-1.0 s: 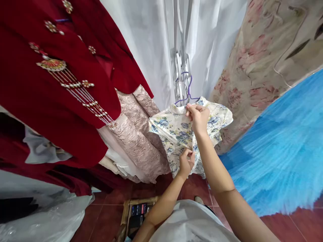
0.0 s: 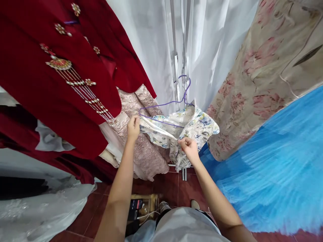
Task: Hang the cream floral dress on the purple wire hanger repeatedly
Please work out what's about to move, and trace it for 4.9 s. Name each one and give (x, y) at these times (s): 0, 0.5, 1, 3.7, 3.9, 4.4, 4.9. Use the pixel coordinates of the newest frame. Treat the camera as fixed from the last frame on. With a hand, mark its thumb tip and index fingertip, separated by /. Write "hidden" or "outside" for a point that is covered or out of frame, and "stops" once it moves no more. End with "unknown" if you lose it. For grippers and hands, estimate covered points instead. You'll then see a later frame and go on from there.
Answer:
cream floral dress: (183, 136) (190, 172) (200, 160) (183, 134) (184, 132) (185, 134) (186, 139)
left hand: (138, 119)/(140, 120) (192, 155)/(190, 149) (174, 159)/(173, 162) (171, 160)/(169, 160) (174, 151)/(174, 150) (183, 151)/(186, 149) (182, 157)/(183, 156)
right hand: (179, 141)/(182, 147) (194, 155)/(195, 157) (209, 120)/(209, 121) (177, 135)/(180, 137) (181, 131)/(184, 133) (184, 144)/(186, 150) (181, 110)/(181, 114)

